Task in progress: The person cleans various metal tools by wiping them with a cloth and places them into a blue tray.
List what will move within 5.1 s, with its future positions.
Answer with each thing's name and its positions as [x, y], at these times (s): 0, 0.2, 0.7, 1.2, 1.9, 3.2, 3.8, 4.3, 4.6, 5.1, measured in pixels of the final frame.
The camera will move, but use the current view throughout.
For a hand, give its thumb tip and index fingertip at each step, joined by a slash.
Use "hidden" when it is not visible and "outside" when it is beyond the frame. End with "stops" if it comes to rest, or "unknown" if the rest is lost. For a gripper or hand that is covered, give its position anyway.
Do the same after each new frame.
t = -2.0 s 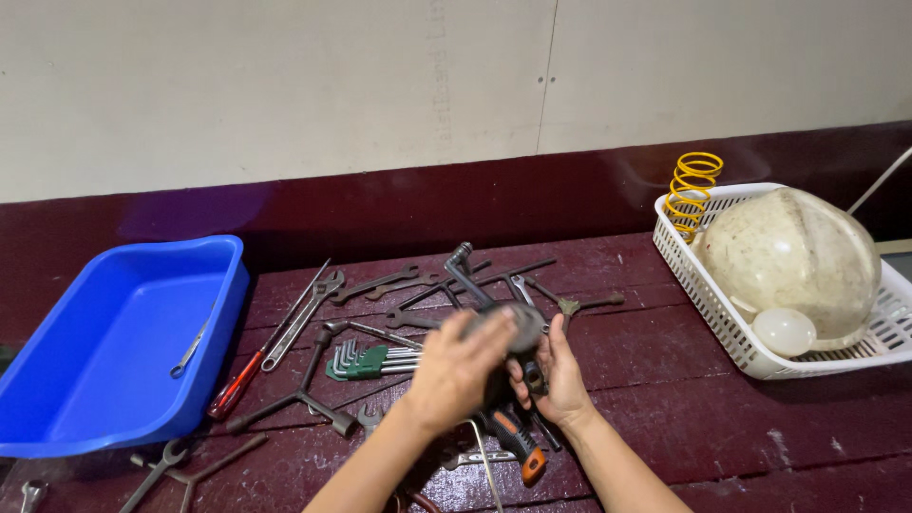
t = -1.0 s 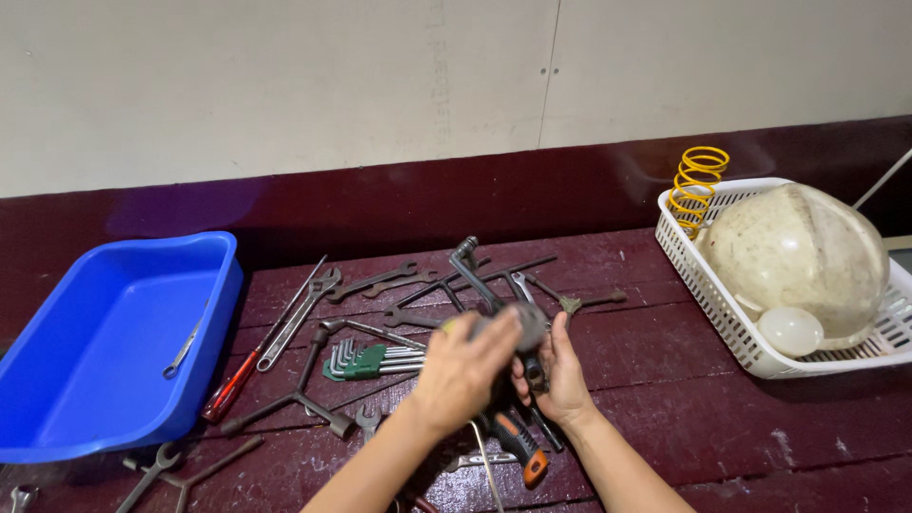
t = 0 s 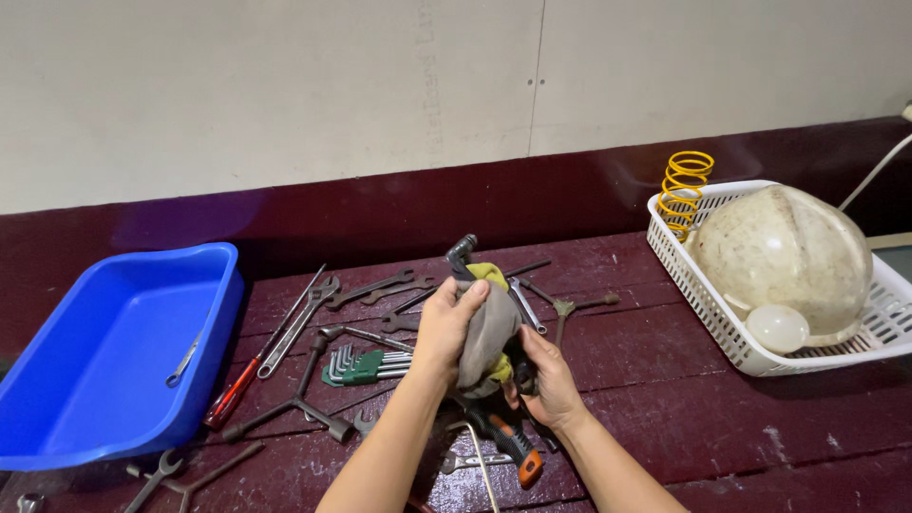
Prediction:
grey and yellow cloth: [486, 328] [486, 327] [486, 323] [492, 335] [462, 340] [498, 310] [479, 280] [477, 277] [500, 320] [498, 323]
left hand: [483, 283]/[487, 284] [473, 269]/[487, 275] [475, 269]/[485, 273] [493, 294]/[497, 292] [474, 303]/[457, 302] [514, 337]/[532, 311] [481, 275]/[484, 256] [470, 271]/[479, 259] [515, 339]/[526, 320] [508, 342]/[523, 323]
right hand: [528, 330]/[504, 335] [522, 332]/[499, 328] [522, 330]/[500, 335] [522, 337]/[501, 319] [541, 325]/[515, 314] [573, 316]/[519, 329] [573, 316]/[519, 327] [541, 323]/[523, 343] [549, 323]/[523, 328] [545, 322]/[523, 327]

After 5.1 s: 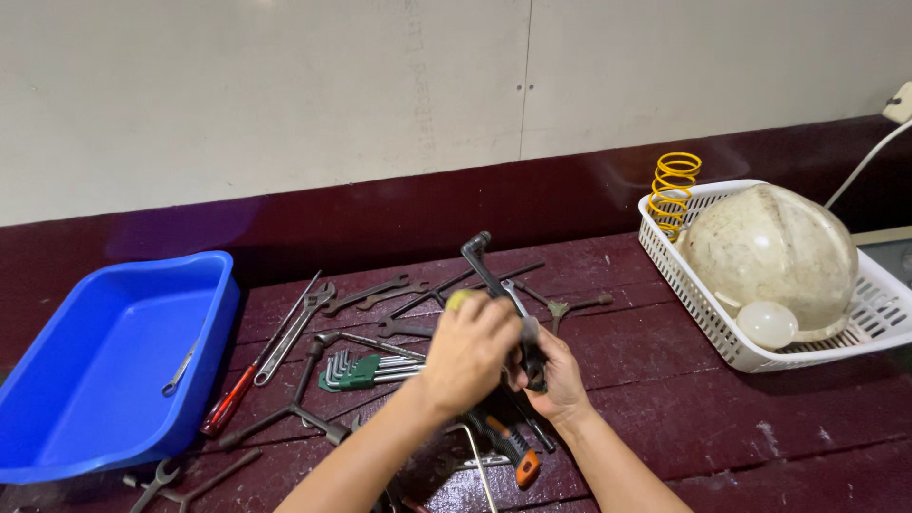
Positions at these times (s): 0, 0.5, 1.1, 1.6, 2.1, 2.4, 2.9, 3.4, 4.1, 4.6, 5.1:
black bent metal lever: [504, 302] [510, 305] [511, 310] [503, 315] [504, 319] [501, 320] [493, 311] [508, 307] [501, 302] [496, 321] [495, 313]
grey and yellow cloth: [493, 322] [492, 306] [462, 289] [459, 305] [458, 315] [459, 316] [455, 309] [482, 347] [484, 330] [465, 321] [480, 346]
left hand: [503, 341]/[518, 322] [512, 303]/[508, 288] [459, 245]/[453, 232] [468, 260]/[468, 241] [461, 274]/[456, 248] [462, 267]/[458, 256] [443, 264]/[427, 252] [510, 365]/[524, 352] [509, 340]/[517, 319] [459, 276]/[451, 268] [476, 297]/[473, 289]
right hand: [540, 321]/[518, 327] [541, 322]/[517, 326] [538, 322]/[518, 339] [506, 346]/[496, 325] [516, 342]/[493, 333] [523, 344]/[494, 340] [532, 378]/[496, 312] [548, 367]/[514, 299] [545, 369]/[507, 297] [543, 366]/[502, 309] [506, 341]/[496, 315]

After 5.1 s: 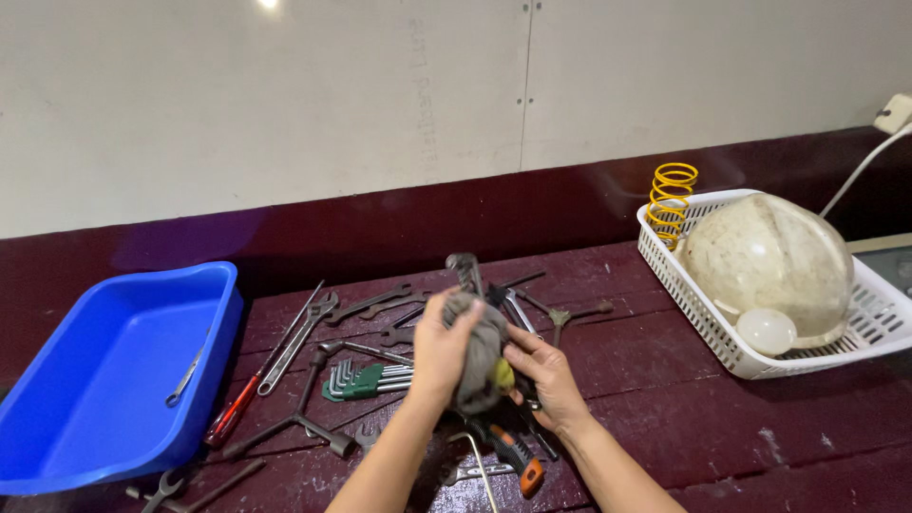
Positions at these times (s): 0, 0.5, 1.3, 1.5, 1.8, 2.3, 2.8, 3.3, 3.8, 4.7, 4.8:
black bent metal lever: [496, 322] [502, 319] [514, 319] [512, 316] [513, 314] [515, 316] [506, 316] [521, 314] [524, 307] [511, 319] [510, 318]
grey and yellow cloth: [482, 355] [488, 349] [520, 370] [510, 360] [518, 368] [516, 368] [512, 371] [497, 373] [508, 393] [507, 402] [507, 404]
left hand: [477, 306]/[474, 298] [489, 322]/[466, 301] [542, 403]/[543, 377] [534, 382]/[534, 350] [542, 397]/[545, 367] [536, 396]/[537, 367] [527, 388]/[525, 355] [496, 347]/[485, 329] [531, 368]/[512, 340] [526, 372]/[520, 356] [527, 374]/[520, 356]
right hand: [507, 350]/[497, 324] [523, 340]/[495, 328] [533, 337]/[496, 330] [537, 329]/[497, 321] [534, 330]/[492, 316] [532, 329]/[490, 315] [529, 331]/[485, 321] [539, 325]/[500, 321] [536, 327]/[503, 317] [529, 331]/[500, 319] [529, 332]/[499, 322]

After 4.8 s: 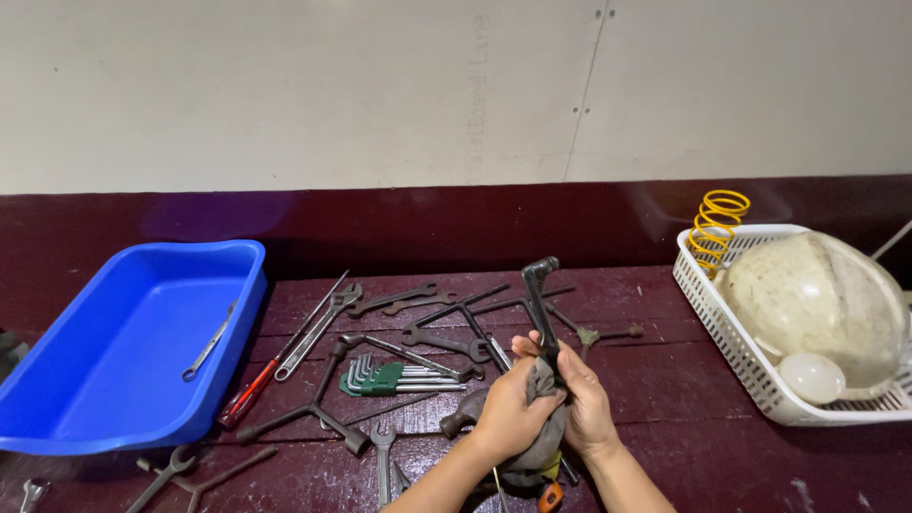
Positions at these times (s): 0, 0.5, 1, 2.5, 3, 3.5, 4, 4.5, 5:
black bent metal lever: [546, 333] [543, 331] [538, 343] [527, 355] [520, 358] [513, 350] [507, 351] [499, 350] [514, 347]
grey and yellow cloth: [536, 422] [535, 415] [503, 355] [519, 353] [511, 363] [502, 356] [483, 352] [435, 313] [492, 333]
left hand: [560, 393]/[554, 374] [552, 379]/[546, 359] [501, 335]/[469, 307] [519, 352]/[497, 318] [509, 342]/[486, 316] [498, 337]/[480, 309] [474, 328]/[461, 305] [435, 309]/[416, 278] [508, 349]/[523, 314]
right hand: [565, 351]/[533, 335] [560, 346]/[529, 333] [553, 355]/[529, 345] [543, 371]/[520, 372] [541, 371]/[518, 351] [535, 372]/[515, 345] [531, 376]/[508, 350] [536, 375]/[512, 355] [542, 368]/[518, 364]

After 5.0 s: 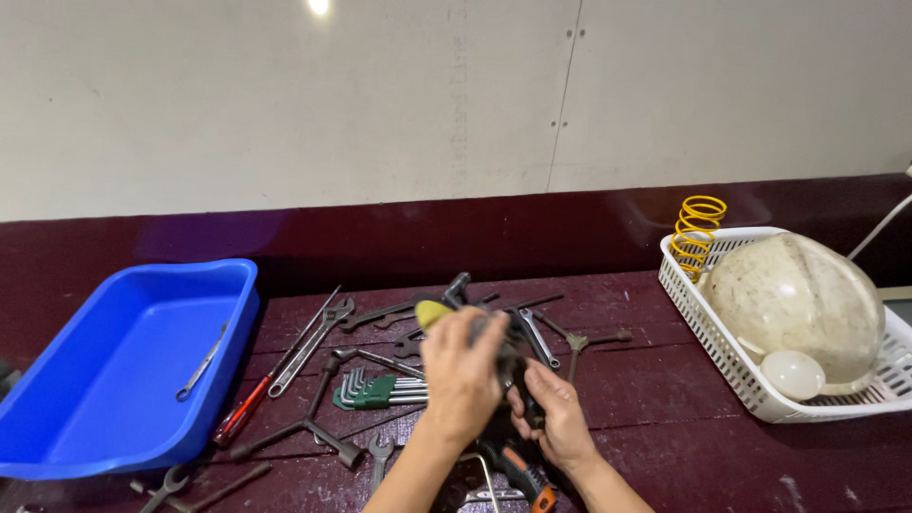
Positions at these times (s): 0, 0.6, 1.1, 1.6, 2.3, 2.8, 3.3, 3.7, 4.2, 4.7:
black bent metal lever: [504, 351] [502, 354] [511, 334] [507, 341] [509, 350] [502, 355] [515, 338] [516, 338] [530, 338] [517, 347]
grey and yellow cloth: [480, 336] [479, 333] [530, 369] [509, 358] [471, 340] [453, 327] [515, 361] [538, 376] [535, 377] [515, 367]
left hand: [497, 352]/[509, 317] [486, 343]/[493, 316] [534, 390]/[540, 351] [504, 374]/[515, 335] [489, 355]/[498, 328] [461, 354]/[475, 315] [533, 397]/[538, 363] [533, 397]/[545, 366] [515, 392]/[532, 356] [521, 380]/[533, 353]
right hand: [532, 371]/[509, 367] [534, 373]/[509, 364] [551, 373]/[535, 366] [546, 361]/[520, 375] [576, 356]/[510, 358] [556, 360]/[507, 356] [580, 351]/[537, 367] [583, 367]/[543, 369] [554, 360]/[533, 359] [543, 370]/[521, 368]

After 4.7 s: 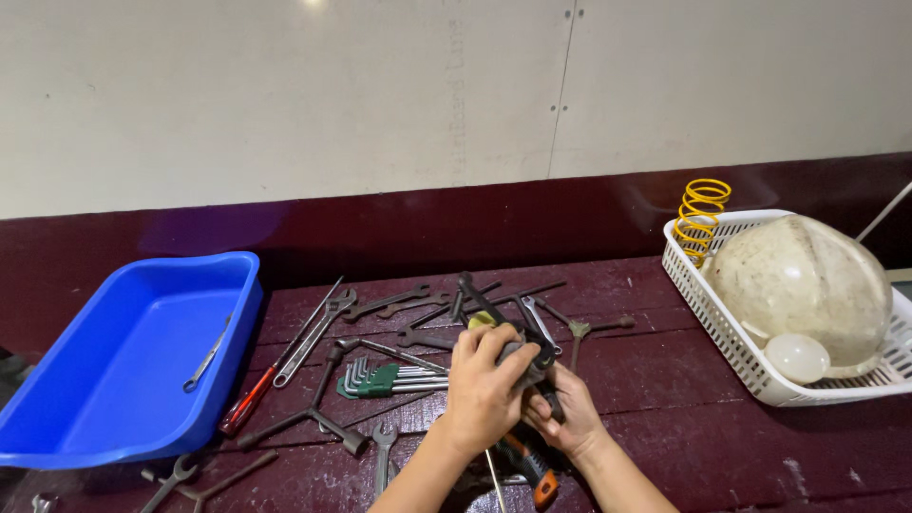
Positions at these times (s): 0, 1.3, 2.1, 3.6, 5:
black bent metal lever: [514, 336] [411, 329] [179, 329] [235, 324] [235, 324]
grey and yellow cloth: [510, 356] [420, 427] [420, 427] [444, 431] [468, 361]
left hand: [517, 370]/[529, 343] [423, 346]/[423, 342] [183, 339]/[181, 339] [440, 412]/[424, 357] [433, 378]/[409, 376]
right hand: [541, 359]/[519, 358] [427, 370]/[427, 325] [192, 408]/[191, 362] [466, 405]/[461, 379] [498, 358]/[484, 351]

